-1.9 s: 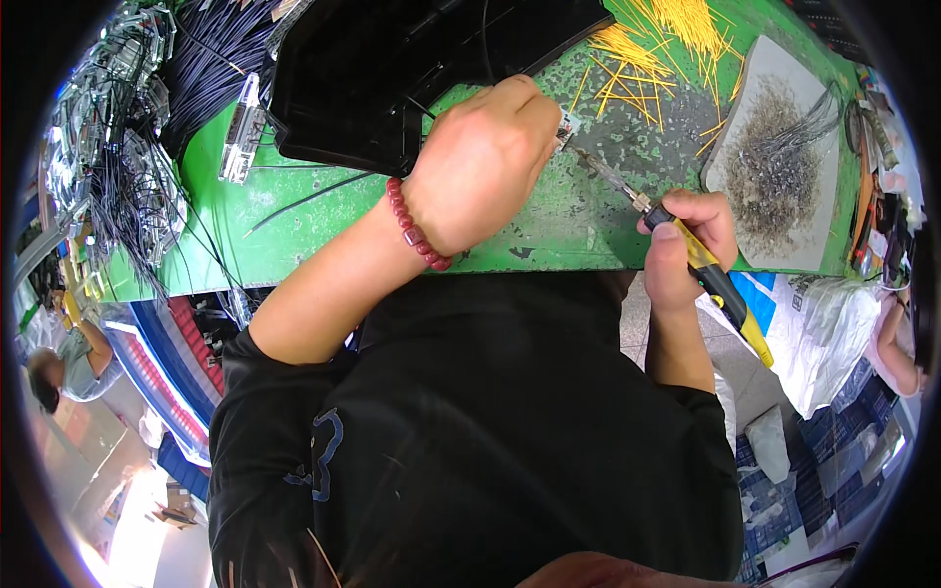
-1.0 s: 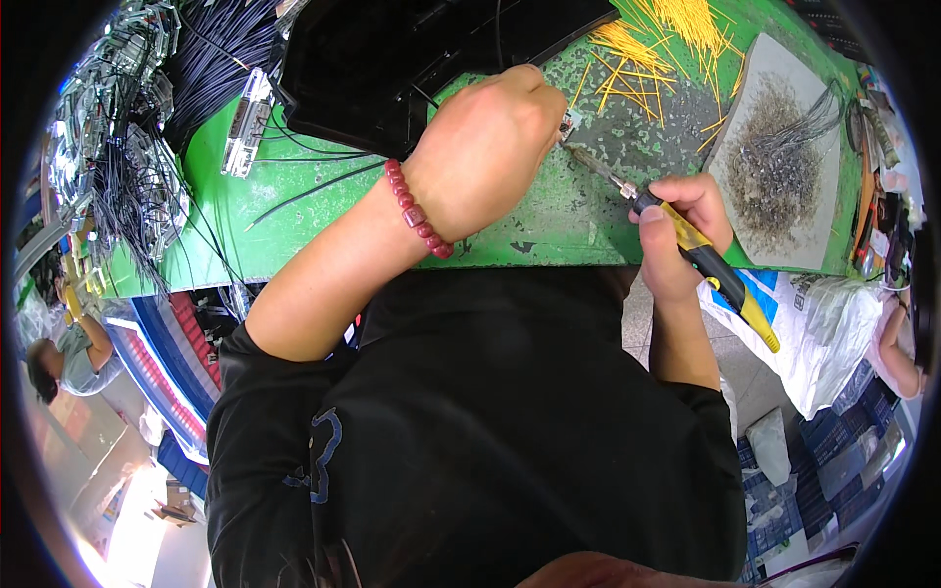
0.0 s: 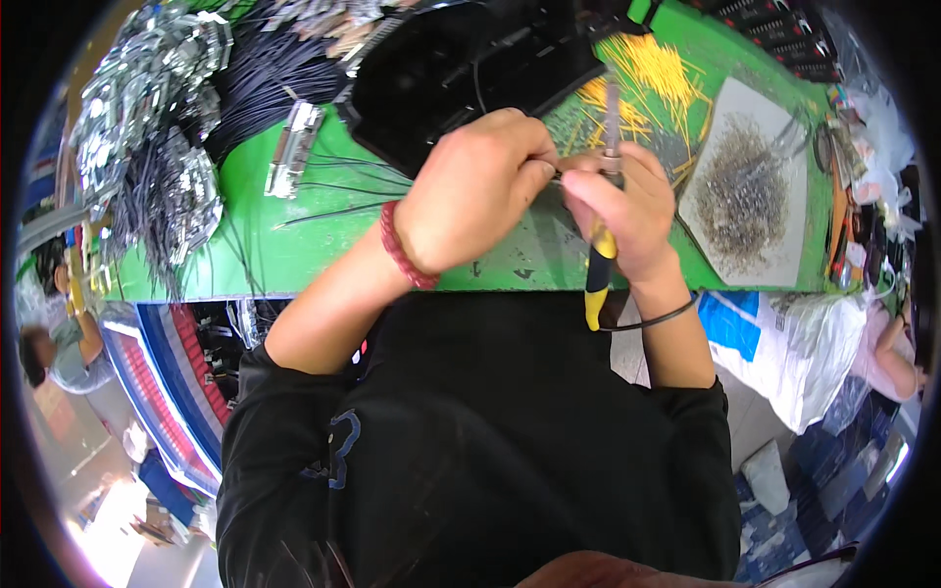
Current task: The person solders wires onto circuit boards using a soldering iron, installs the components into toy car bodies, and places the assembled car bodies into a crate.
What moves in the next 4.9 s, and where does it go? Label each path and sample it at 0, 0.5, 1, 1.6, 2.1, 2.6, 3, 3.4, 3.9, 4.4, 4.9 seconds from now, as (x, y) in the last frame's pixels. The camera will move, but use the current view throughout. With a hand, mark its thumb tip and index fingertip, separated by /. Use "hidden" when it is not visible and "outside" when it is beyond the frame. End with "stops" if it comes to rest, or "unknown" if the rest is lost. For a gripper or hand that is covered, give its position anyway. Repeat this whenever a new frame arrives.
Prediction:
yellow and black soldering iron: (604, 228) (740, 236) (741, 281) (672, 257) (687, 238) (671, 254) (647, 255) (633, 264) (626, 246) (613, 236) (491, 44)
black toy car body: (470, 73) (499, 34) (545, 84) (541, 57) (597, 69) (206, 381) (317, 358) (320, 357) hidden hidden hidden
small circuit board with black cable: (553, 154) (538, 128) (580, 130) (614, 133) hidden hidden hidden hidden hidden hidden hidden
chrome light piece with black wires: (293, 148) (357, 150) outside outside outside (138, 349) (272, 374) (279, 372) hidden hidden hidden
left hand: (539, 173)/(541, 158) (490, 185)/(536, 147) (551, 52)/(592, 44) (544, 97)/(555, 87) (556, 30)/(547, 25) (186, 399)/(182, 394) (307, 387)/(302, 389) (306, 386)/(300, 387) (356, 78)/(356, 67) (394, 10)/outside (414, 31)/outside
right hand: (571, 192)/(566, 173) (654, 165)/(730, 130) (740, 199)/(781, 199) (638, 167)/(662, 144) (668, 164)/(687, 133) (658, 186)/(673, 149) (617, 194)/(625, 154) (603, 210)/(612, 176) (585, 208)/(584, 188) (565, 196)/(567, 176) (434, 25)/outside

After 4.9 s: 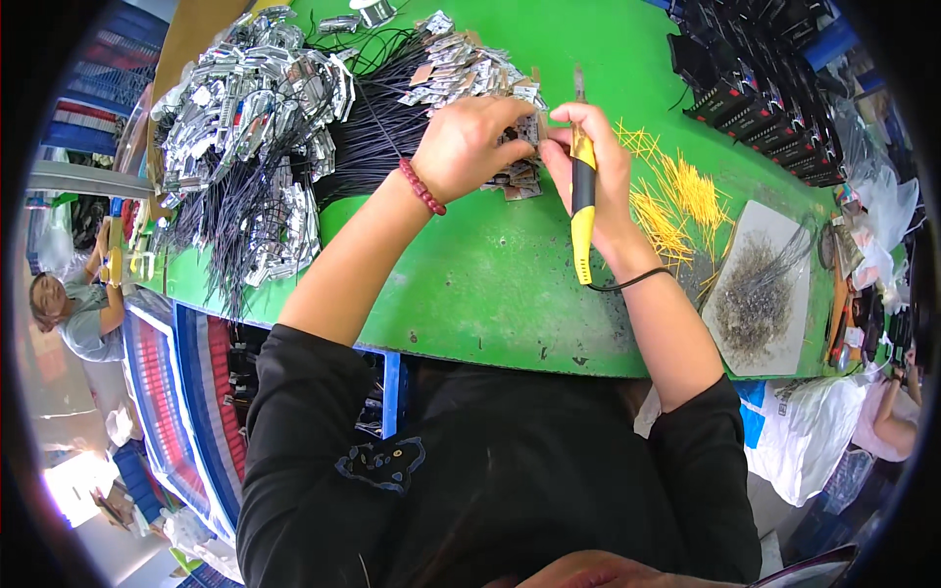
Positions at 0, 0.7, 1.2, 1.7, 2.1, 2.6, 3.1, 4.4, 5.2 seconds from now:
yellow and black soldering iron: (582, 173) (589, 155) (725, 298) (671, 351) (682, 349) (724, 378) (779, 385) (706, 365) (700, 364)
small circuit board with black cable: (529, 129) (530, 118) (590, 222) (633, 321) (612, 304) stops
short yellow wires: hidden hidden hidden hidden hidden hidden hidden (591, 290) (604, 322)
left hand: (521, 146)/(528, 110) (507, 123)/(519, 86) (641, 282)/(687, 256) (518, 301)/(524, 294) (564, 280)/(560, 274) (623, 258)/(621, 255) (644, 256)/(653, 240) (567, 289)/(568, 287) (586, 318)/(591, 314)
right hand: (541, 147)/(555, 117) (557, 135)/(566, 105) (687, 269)/(705, 230) (636, 321)/(652, 301) (652, 313)/(669, 298) (706, 351)/(719, 334) (788, 364)/(783, 330) (682, 350)/(691, 332) (679, 353)/(687, 334)

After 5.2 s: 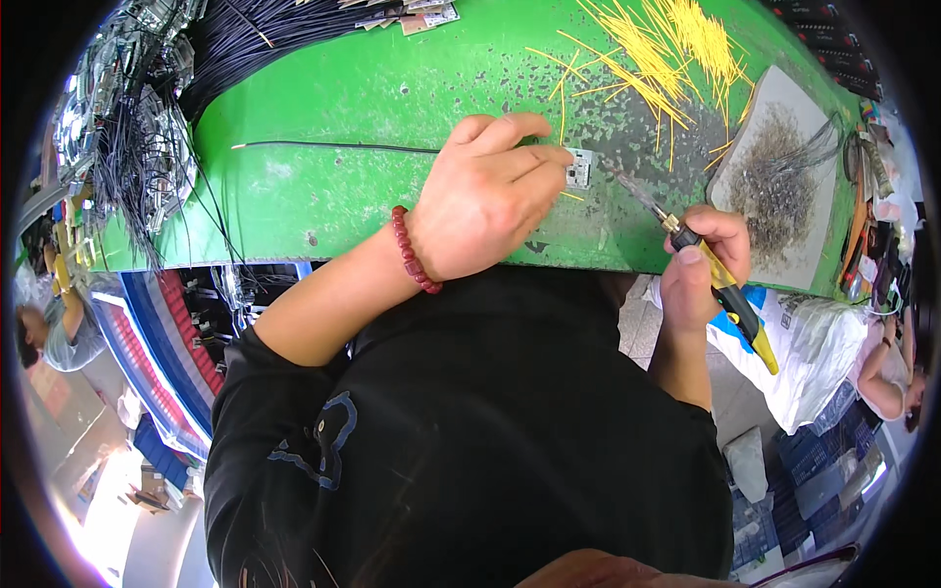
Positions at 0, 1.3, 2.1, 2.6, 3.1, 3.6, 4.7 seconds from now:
yellow and black soldering iron: (712, 270) (676, 278) (637, 247) (661, 256) (689, 249) (690, 280) (631, 231)
short yellow wires: (569, 196) hidden (531, 186) (558, 191) (583, 197) (576, 184) hidden
left hand: (545, 188)/(551, 183) (538, 181)/(547, 180) (478, 178)/(479, 173) (558, 211)/(574, 203) (557, 197)/(562, 191) (550, 177)/(557, 177) (546, 188)/(557, 178)
right hand: (682, 251)/(693, 222) (632, 254)/(651, 230) (594, 198)/(601, 164) (605, 215)/(629, 177) (647, 211)/(667, 161) (652, 249)/(672, 229) (590, 199)/(601, 162)

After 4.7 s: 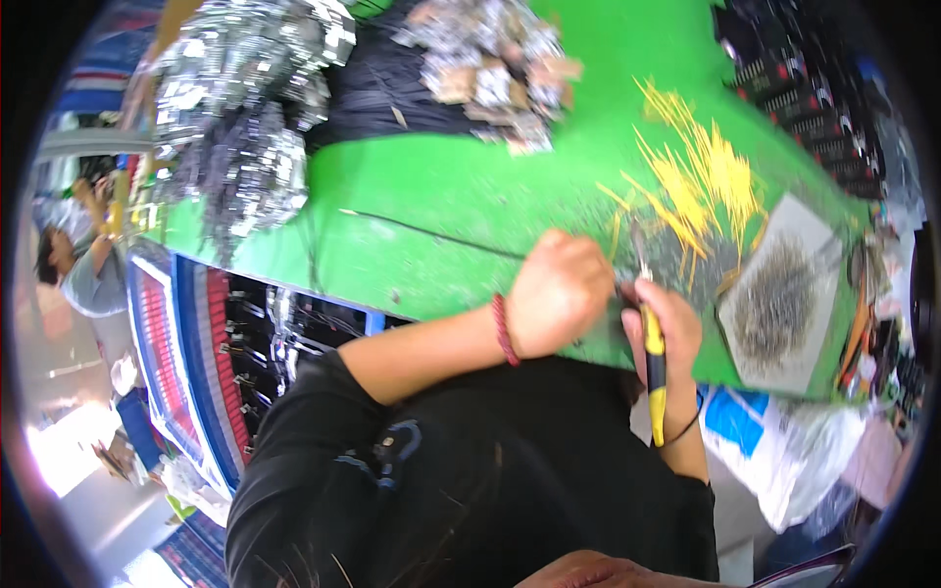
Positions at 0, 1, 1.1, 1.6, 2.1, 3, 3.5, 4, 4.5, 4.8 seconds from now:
yellow and black soldering iron: (653, 338) (669, 329) (668, 331) (673, 327) (769, 333) (826, 329) (755, 297) (687, 303) (661, 316) (686, 316)
small circuit board with black cable: (623, 287) (607, 271) stops
chrome light piece with black wires: hidden (289, 149) (289, 149) (293, 94) (633, 311) (767, 165) (708, 146) (414, 153) (404, 185) (404, 185)
left hand: (593, 298)/(603, 291) (321, 176)/(302, 179) (322, 168)/(302, 169) (311, 119)/(310, 115) (518, 267)/(541, 267) (670, 165)/(680, 149) (697, 169)/(690, 159) (420, 164)/(417, 159) (573, 262)/(596, 235) (610, 281)/(614, 272)
right hand: (625, 310)/(638, 283) (645, 297)/(655, 267) (645, 298)/(655, 268) (649, 299)/(659, 269) (680, 296)/(771, 228) (792, 248)/(851, 233) (693, 226)/(757, 220) (679, 268)/(673, 244) (627, 278)/(643, 258) (641, 282)/(679, 256)

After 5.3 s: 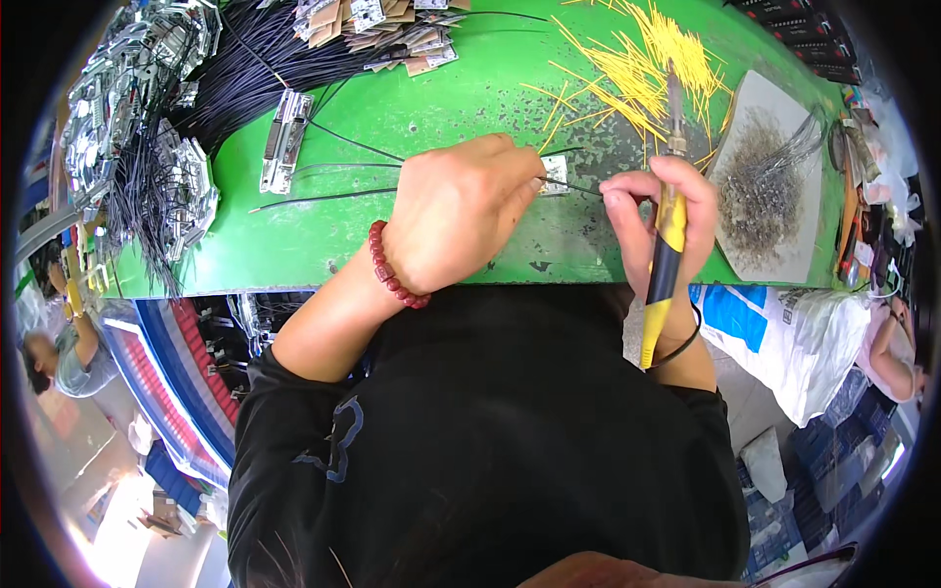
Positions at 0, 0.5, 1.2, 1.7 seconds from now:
yellow and black soldering iron: (669, 228) (651, 233) (657, 240) (648, 228)
left hand: (528, 185)/(531, 176) (556, 195)/(552, 191) stops
right hand: (608, 198)/(652, 156) (589, 199)/(636, 158) (592, 202)/(633, 165) (592, 188)/(614, 152)

